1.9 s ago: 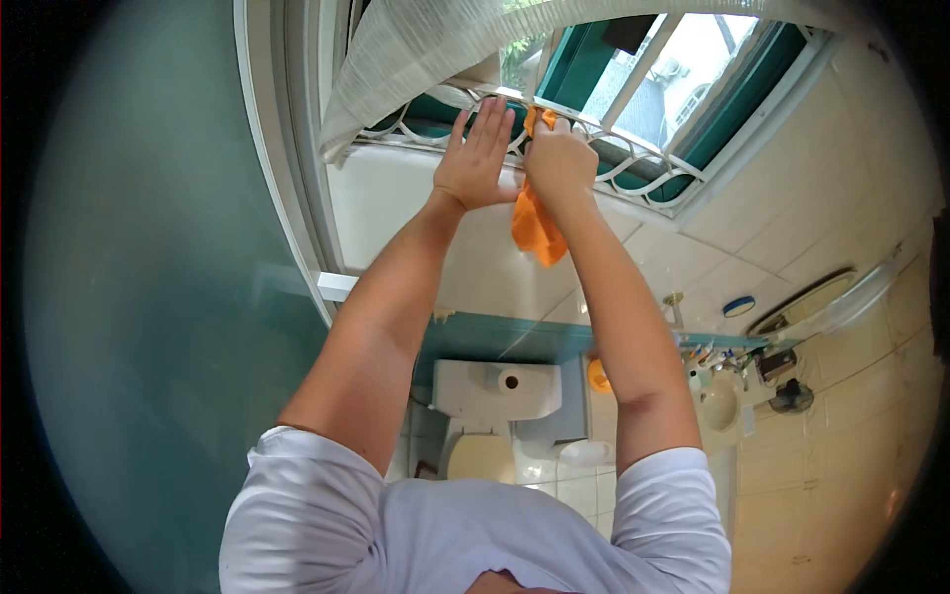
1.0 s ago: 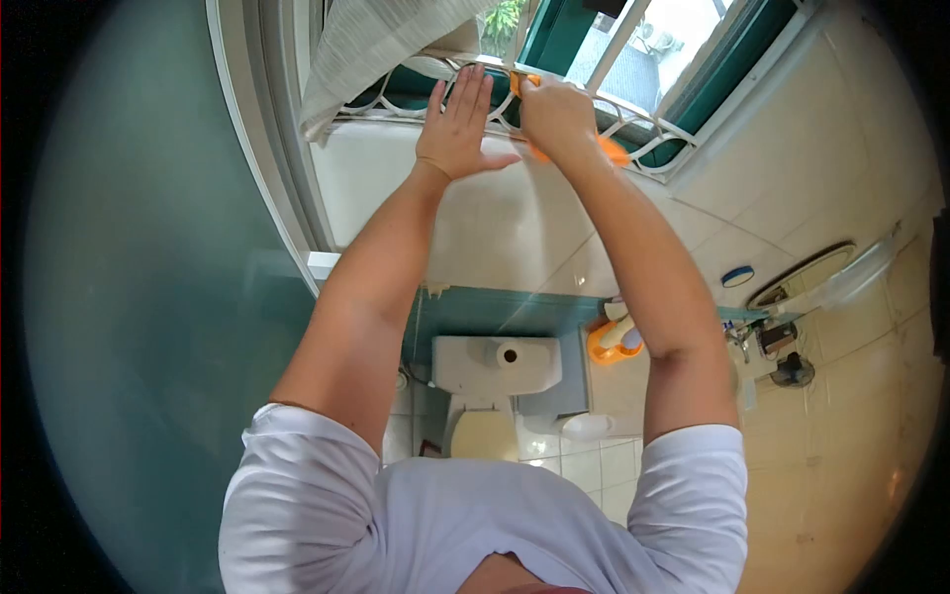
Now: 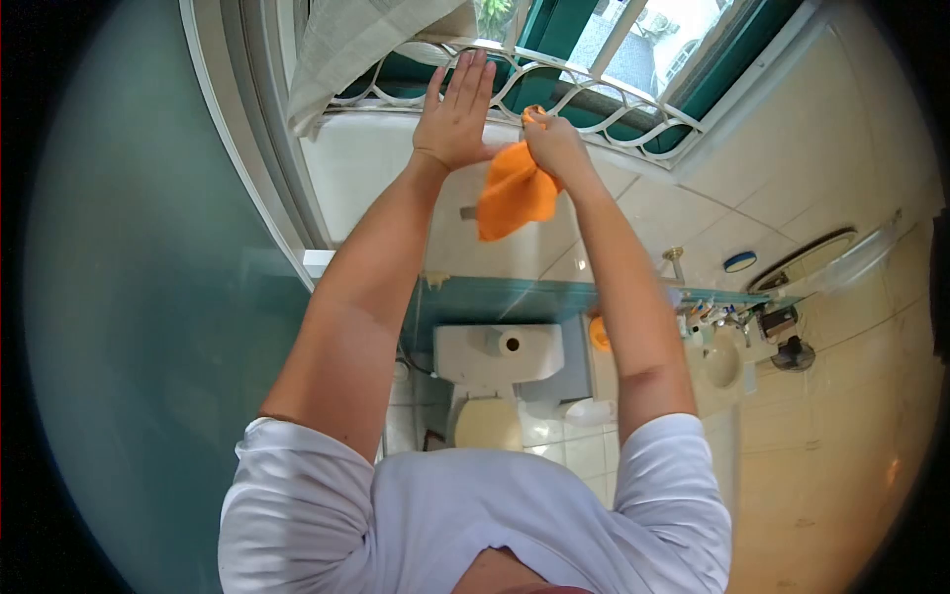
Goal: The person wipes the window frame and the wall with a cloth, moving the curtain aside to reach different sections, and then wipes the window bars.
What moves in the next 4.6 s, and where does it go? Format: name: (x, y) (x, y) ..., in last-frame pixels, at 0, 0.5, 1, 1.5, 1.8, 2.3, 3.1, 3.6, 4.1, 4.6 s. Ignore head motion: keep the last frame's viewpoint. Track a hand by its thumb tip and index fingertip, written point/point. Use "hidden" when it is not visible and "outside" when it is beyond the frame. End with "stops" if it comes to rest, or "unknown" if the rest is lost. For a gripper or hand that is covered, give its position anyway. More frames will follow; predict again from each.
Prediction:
orange cleaning cloth: (517, 186) (530, 166) (542, 175) (501, 142) (523, 153) (544, 141) (557, 265) (506, 258) (631, 159) (600, 172)
left hand: (515, 142)/(488, 62) (505, 124)/(490, 62) (513, 144)/(491, 64) (482, 109)/(488, 64) (490, 119)/(492, 63) (501, 121)/(505, 83) (530, 237)/(529, 228) (533, 182)/(503, 166) (485, 101)/(444, 62) (503, 144)/(487, 85)
right hand: (532, 124)/(530, 117) (549, 96)/(545, 91) (526, 134)/(527, 127) (533, 88)/(519, 86) (567, 105)/(555, 97) (614, 107)/(603, 95) (636, 228)/(616, 210) (555, 225)/(530, 210) (619, 148)/(633, 141) (598, 144)/(605, 135)

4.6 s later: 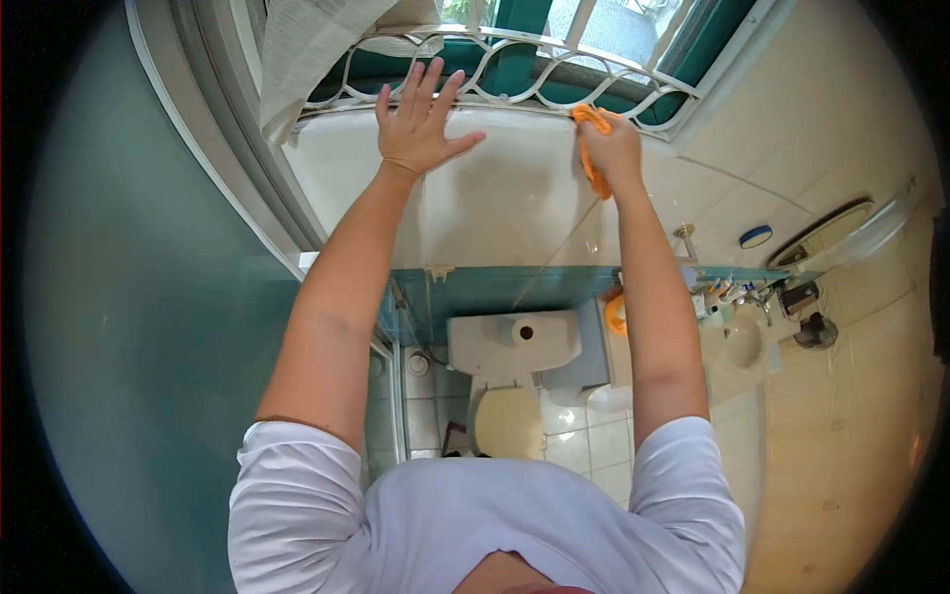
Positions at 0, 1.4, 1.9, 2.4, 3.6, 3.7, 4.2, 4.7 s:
orange cleaning cloth: (591, 148) (541, 124) (542, 135) (537, 145) (541, 143) (543, 154) (554, 183) (480, 237)
left hand: (482, 128)/(455, 70) (468, 114)/(440, 74) (467, 117)/(441, 78) (466, 117)/(440, 78) (468, 120)/(439, 79) (469, 122)/(438, 81) (477, 126)/(443, 82) (411, 216)/(424, 220)
right hand: (585, 118)/(592, 109) (525, 116)/(530, 111) (525, 113)/(535, 116) (520, 105)/(528, 111) (531, 118)/(541, 124) (531, 116)/(540, 123) (614, 137)/(581, 125) (537, 189)/(503, 192)

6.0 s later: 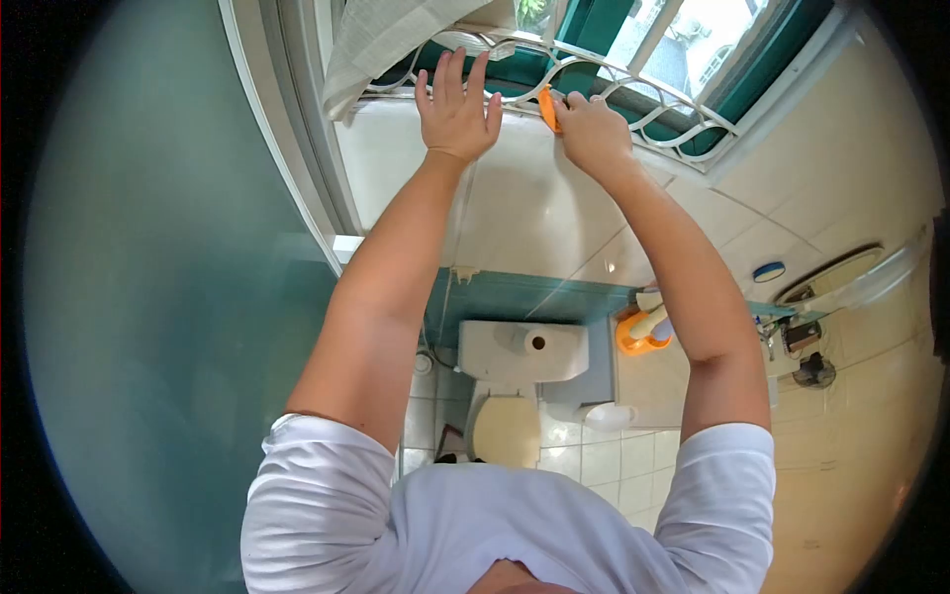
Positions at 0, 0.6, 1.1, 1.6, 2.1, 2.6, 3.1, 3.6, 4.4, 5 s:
orange cleaning cloth: (549, 111) (542, 74) (508, 131) (560, 101) (551, 99) (543, 96) (537, 95) (562, 76) (564, 133) (544, 72)
left hand: (495, 98)/(485, 59) (489, 95)/(476, 56) (483, 97)/(464, 55) (496, 102)/(476, 62) (498, 101)/(479, 65) stops
right hand: (568, 128)/(565, 111) (553, 90)/(555, 62) (492, 104)/(507, 106) (595, 75)/(563, 75) (586, 75)/(566, 70) (554, 66)/(561, 62) (545, 64)/(549, 56) (566, 81)/(568, 57) (563, 118)/(566, 118) (547, 92)/(551, 77)

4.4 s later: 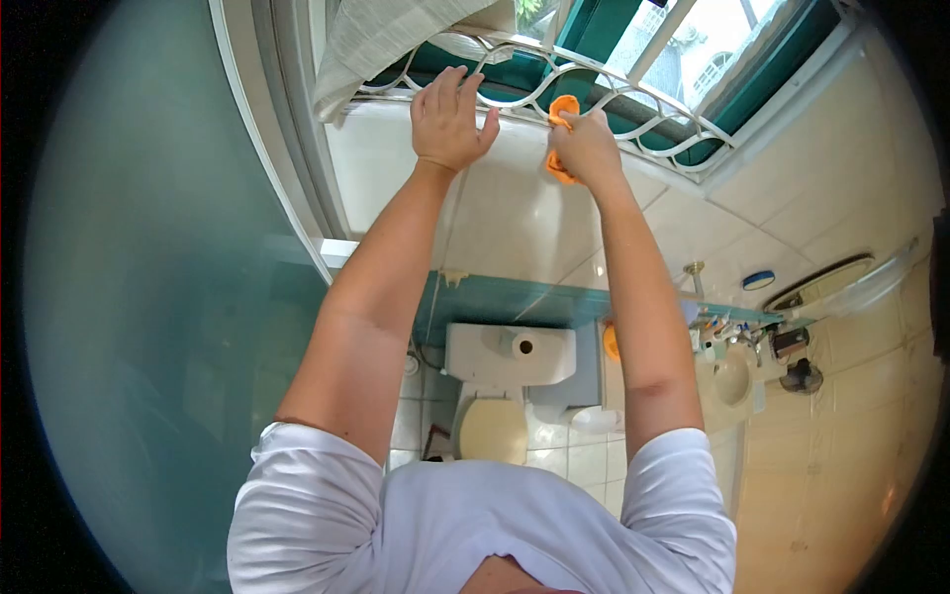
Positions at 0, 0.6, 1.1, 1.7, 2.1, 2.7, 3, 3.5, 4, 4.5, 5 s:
orange cleaning cloth: (560, 141) (542, 78) (498, 118) (552, 70) (465, 100) (465, 99) (485, 79) (482, 54) (516, 106) (537, 91) (554, 160)
left hand: (492, 107)/(479, 75) (483, 111)/(476, 74) (475, 106)/(459, 70) (484, 107)/(464, 69) (484, 109)/(468, 72) (490, 111)/(468, 69) (486, 107)/(464, 68) (485, 106)/(466, 68) (485, 109)/(464, 69) (476, 105)/(468, 69) (475, 107)/(446, 66)
right hand: (559, 126)/(562, 125) (544, 99)/(549, 84) (486, 93)/(487, 79) (491, 73)/(501, 56) (467, 57)/(480, 47) (474, 61)/(480, 42) (485, 65)/(488, 44) (488, 70)/(496, 52) (522, 73)/(517, 67) (540, 105)/(544, 99) (554, 145)/(546, 130)

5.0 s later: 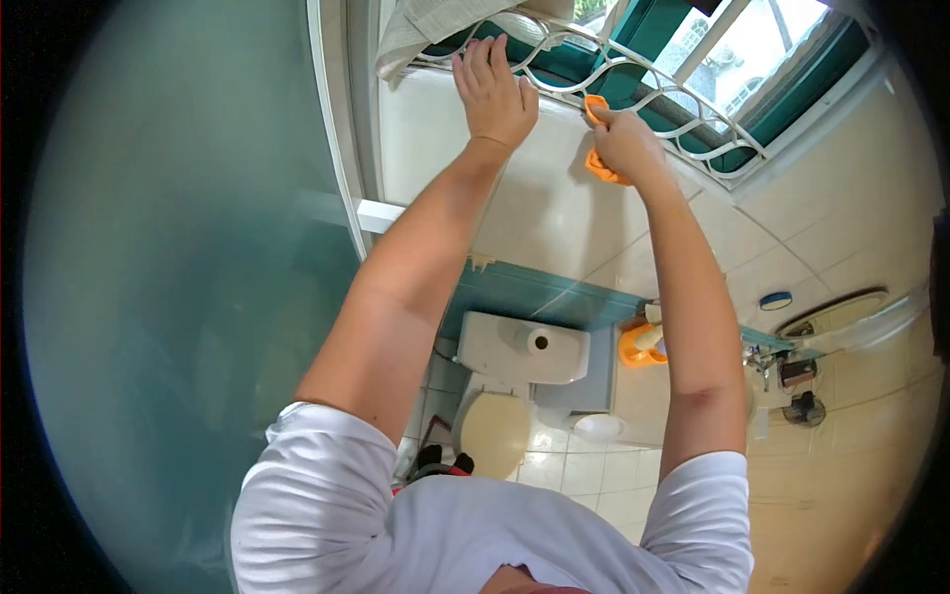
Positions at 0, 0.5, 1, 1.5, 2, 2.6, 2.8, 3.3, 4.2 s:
orange cleaning cloth: (600, 146) (580, 139) (580, 140) (577, 139) (613, 178) (597, 231) (598, 230) (617, 222) (569, 240)
left hand: (531, 85)/(508, 43) (540, 90)/(523, 55) (539, 91)/(523, 56) (538, 94)/(524, 57) (545, 96)/(532, 56) (583, 188)/(581, 183) (596, 201)/(589, 192) (601, 198)/(593, 184) (551, 169)/(554, 174)
right hand: (602, 130)/(593, 118) (583, 122)/(583, 111) (578, 115)/(581, 105) (576, 114)/(569, 104) (633, 152)/(611, 138) (629, 194)/(608, 190) (639, 198)/(617, 191) (675, 220)/(654, 188) (580, 213)/(576, 188)

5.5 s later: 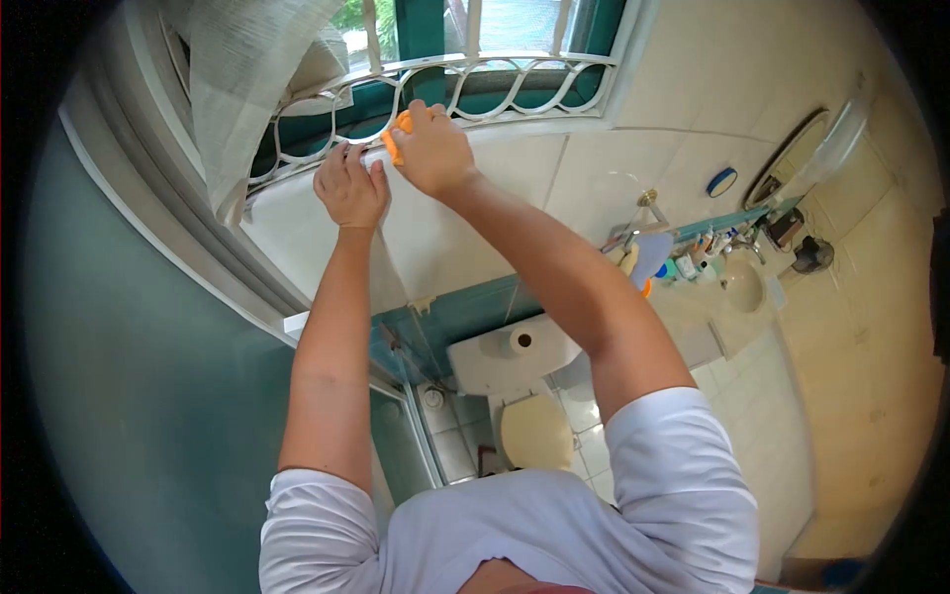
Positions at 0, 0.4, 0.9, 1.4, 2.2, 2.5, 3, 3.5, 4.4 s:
orange cleaning cloth: (398, 138) (447, 149) (439, 129) (408, 136) (318, 105) (301, 155) (298, 147) (292, 182) (295, 146)
left hand: (375, 160)/(359, 144) (377, 160)/(354, 146) (374, 165)/(356, 149) (375, 164)/(356, 148) (324, 174)/(295, 165) (337, 177)/(289, 171) (332, 174)/(286, 168) (340, 180)/(309, 168) (338, 176)/(290, 171)
right hand: (408, 147)/(408, 138) (434, 132)/(435, 125) (421, 110)/(434, 100) (401, 145)/(398, 117) (320, 138)/(322, 122) (301, 172)/(308, 164) (308, 110)/(299, 115) (292, 172)/(299, 156) (292, 165)/(291, 150)

